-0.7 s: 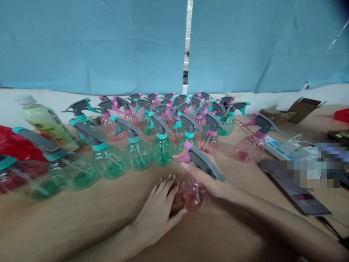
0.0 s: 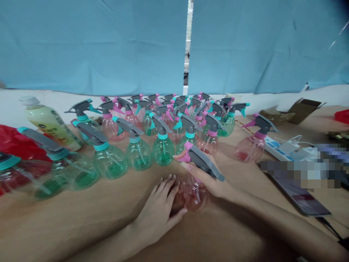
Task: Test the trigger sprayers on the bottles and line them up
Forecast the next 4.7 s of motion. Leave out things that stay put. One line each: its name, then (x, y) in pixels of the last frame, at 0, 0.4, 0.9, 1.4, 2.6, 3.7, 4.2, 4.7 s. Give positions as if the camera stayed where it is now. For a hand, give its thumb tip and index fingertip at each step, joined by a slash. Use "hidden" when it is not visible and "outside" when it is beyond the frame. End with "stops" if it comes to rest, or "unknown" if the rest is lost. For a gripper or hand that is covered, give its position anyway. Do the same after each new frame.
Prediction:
pink spray bottle: (195, 185) (194, 185) (195, 186) (195, 185) (223, 172) (233, 144) (231, 143) (229, 140)
right hand: (186, 165)/(180, 160) (185, 166)/(181, 161) (186, 165)/(181, 160) (183, 165)/(189, 170) (220, 172)/(221, 164) (233, 135)/(237, 138) (230, 135)/(234, 135) (228, 132)/(232, 129)

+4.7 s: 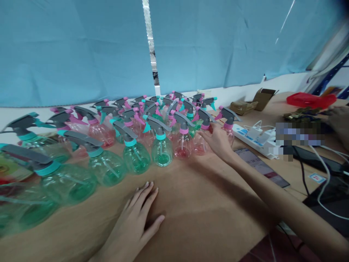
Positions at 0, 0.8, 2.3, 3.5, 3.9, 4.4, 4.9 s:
pink spray bottle: (227, 128) (229, 135) (245, 191) (108, 207) (92, 197) (103, 191) (107, 192)
left hand: (161, 217)/(158, 190) (160, 214)/(158, 188) (216, 200)/(202, 169) (156, 222)/(151, 193) stops
right hand: (199, 130)/(204, 126) (222, 126)/(225, 124) (218, 181)/(216, 155) (150, 173)/(149, 172) (143, 169)/(154, 175) (144, 169)/(140, 163) (144, 174)/(138, 160)

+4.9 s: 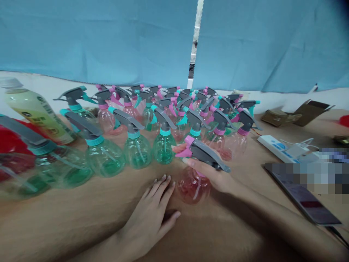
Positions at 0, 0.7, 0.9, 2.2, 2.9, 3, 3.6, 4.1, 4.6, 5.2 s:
right hand: (185, 164)/(179, 148) (187, 163)/(182, 153) (187, 163)/(184, 155) (187, 161)/(183, 151) (188, 160)/(184, 152) (188, 160)/(184, 152) (188, 159)/(191, 161) (188, 159)/(186, 154) (189, 159)/(185, 151) (189, 160)/(185, 151)

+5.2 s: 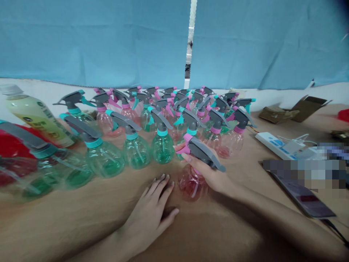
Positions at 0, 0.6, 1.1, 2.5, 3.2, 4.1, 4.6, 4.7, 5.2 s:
pink spray bottle: (193, 177) (193, 177) (193, 177) (193, 177) (194, 175) (194, 175) (212, 175) (223, 174) (253, 156)
left hand: (176, 209)/(174, 185) (177, 210)/(174, 185) (176, 209)/(174, 185) (176, 208)/(174, 185) (176, 207)/(174, 183) (176, 208)/(173, 186) (179, 203)/(177, 184) (184, 202)/(182, 185) (225, 194)/(223, 178)
right hand: (184, 158)/(180, 151) (184, 156)/(187, 157) (185, 157)/(184, 157) (185, 157)/(182, 153) (185, 153)/(187, 157) (185, 177)/(186, 160) (219, 188)/(216, 171) (238, 188)/(232, 170) (271, 157)/(269, 150)

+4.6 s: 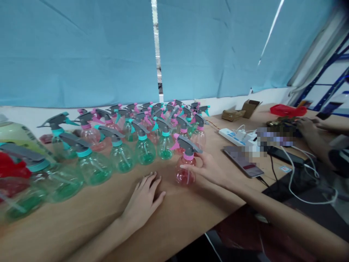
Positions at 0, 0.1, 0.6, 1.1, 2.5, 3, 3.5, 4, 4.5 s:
pink spray bottle: (187, 166) (195, 164) (215, 147) (213, 135) (214, 139) stops
green spray bottle: (16, 202) (16, 202) (16, 202) (16, 202) (16, 202) (5, 204) (3, 205) outside (123, 205)
left hand: (163, 192)/(160, 179) (166, 190)/(165, 178) (197, 177)/(195, 167) (210, 168)/(209, 159) outside (22, 214)/outside (22, 210)/outside outside (138, 219)/(117, 193)
right hand: (183, 167)/(182, 158) (195, 164)/(193, 155) (219, 143)/(219, 140) (214, 129)/(214, 127) (57, 217)/(54, 213) (28, 236)/(23, 231) (24, 243)/(19, 235) (8, 259)/(18, 230) (86, 201)/(100, 178)

